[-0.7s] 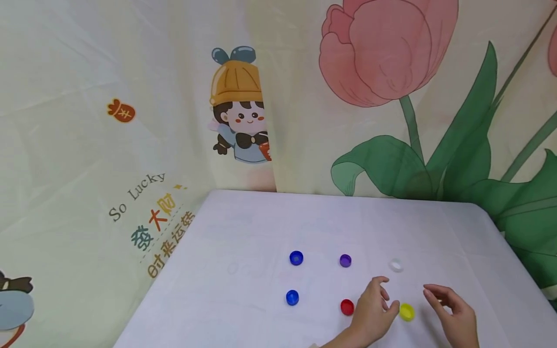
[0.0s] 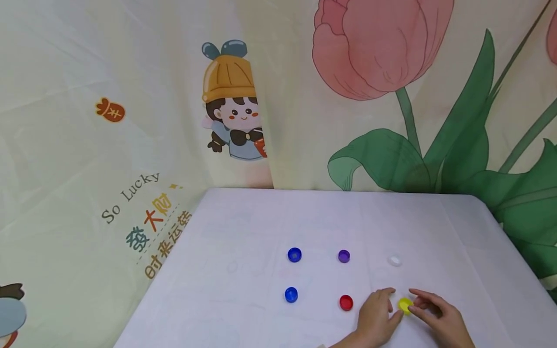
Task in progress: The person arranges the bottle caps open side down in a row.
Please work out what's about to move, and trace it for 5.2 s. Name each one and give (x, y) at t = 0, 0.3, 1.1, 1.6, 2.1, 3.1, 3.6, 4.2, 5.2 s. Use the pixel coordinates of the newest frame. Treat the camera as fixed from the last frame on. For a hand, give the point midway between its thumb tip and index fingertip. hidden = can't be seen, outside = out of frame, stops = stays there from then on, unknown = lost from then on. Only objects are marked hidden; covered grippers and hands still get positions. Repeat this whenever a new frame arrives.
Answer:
yellow bottle cap: (406, 304) (406, 304) (406, 305) (401, 301) (396, 281) (390, 273) (386, 275) stops
left hand: (381, 295) (382, 296) (384, 301) (380, 298) (375, 279) (365, 267) (365, 272) stops
right hand: (390, 293) (389, 297) (388, 300) (384, 296) (381, 277) (375, 270) stops

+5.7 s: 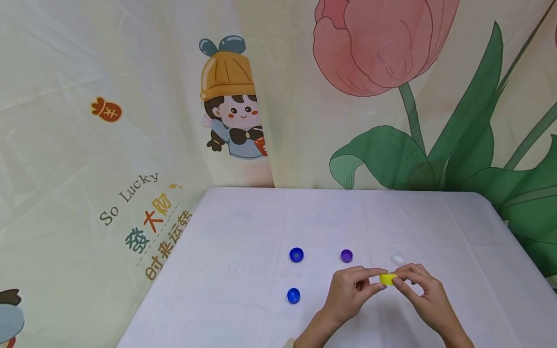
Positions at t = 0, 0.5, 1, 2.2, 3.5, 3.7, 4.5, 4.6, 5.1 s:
yellow bottle cap: (388, 279) (389, 280) (389, 278) (409, 295) (407, 304) stops
left hand: (369, 276) (369, 276) (368, 274) (389, 290) (386, 298) (378, 292) (332, 285) (332, 288) (332, 296)
right hand: (374, 275) (374, 276) (373, 274) (394, 291) (391, 298) (391, 290) (356, 285) (352, 288) (335, 300)

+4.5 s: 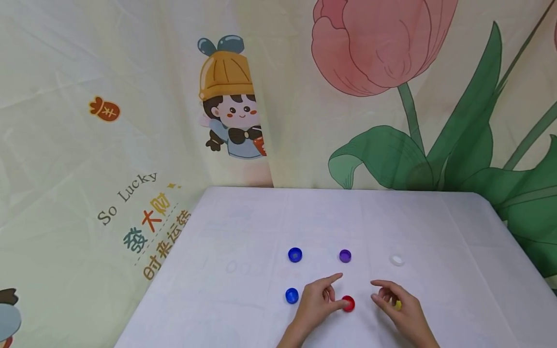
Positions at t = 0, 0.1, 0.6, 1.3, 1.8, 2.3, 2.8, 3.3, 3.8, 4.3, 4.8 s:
red bottle cap: (348, 304) (348, 304) (348, 304) (349, 305) (350, 304) (352, 290) (356, 283) (355, 284) stops
left hand: (330, 285) (330, 288) (330, 297) (332, 300) (332, 299) (336, 286) (339, 280) (335, 277) (334, 283) stops
right hand: (355, 285) (350, 288) (333, 300) (334, 300) (333, 299) (338, 286) stops

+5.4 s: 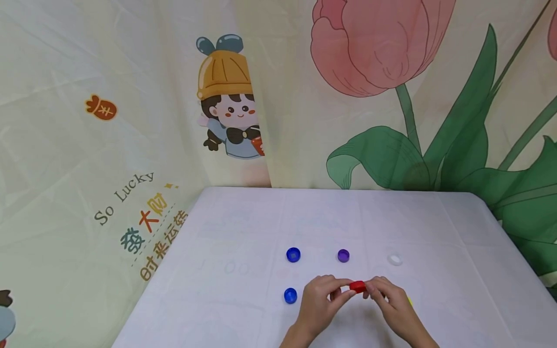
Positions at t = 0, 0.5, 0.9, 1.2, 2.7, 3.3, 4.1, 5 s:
red bottle cap: (357, 286) (357, 289) (357, 290) (357, 289) (352, 286) (348, 295) (348, 301) (347, 303)
left hand: (338, 284) (339, 286) (339, 287) (339, 287) (335, 284) (331, 292) (331, 298) (277, 271)
right hand: (346, 283) (346, 284) (346, 285) (345, 285) (338, 283) (334, 293) (334, 299) (296, 287)

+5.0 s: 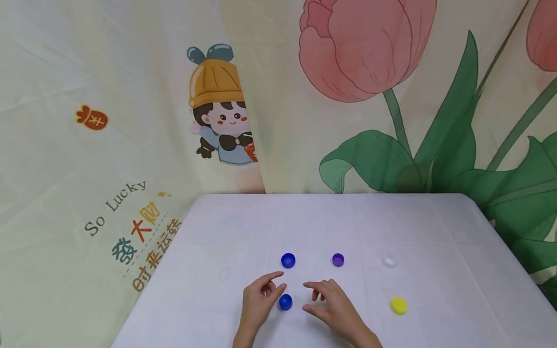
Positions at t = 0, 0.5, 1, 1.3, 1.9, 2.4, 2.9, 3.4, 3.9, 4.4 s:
blue bottle cap: (285, 303) (285, 303) (286, 302) (288, 304) (312, 286) (330, 287) (331, 290) stops
left hand: (272, 276) (264, 292) (269, 299) (271, 301) (296, 284) (312, 285) (312, 287) stops
right hand: (290, 292) (271, 295) (273, 300) (274, 301) (298, 285) (316, 284) stops

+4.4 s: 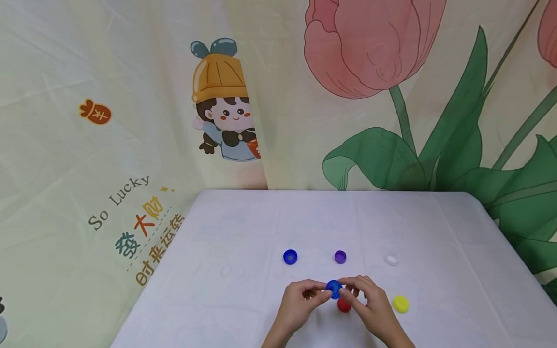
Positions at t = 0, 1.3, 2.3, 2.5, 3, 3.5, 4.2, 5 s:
blue bottle cap: (334, 289) (339, 296) (331, 292) (325, 289) (303, 284) (292, 295) stops
left hand: (316, 286) (320, 293) (313, 289) (306, 287) (286, 282) (275, 293) (273, 295) (270, 247)
right hand: (322, 282) (325, 289) (316, 289) (311, 286) (290, 283) (277, 293) (278, 293) (284, 246)

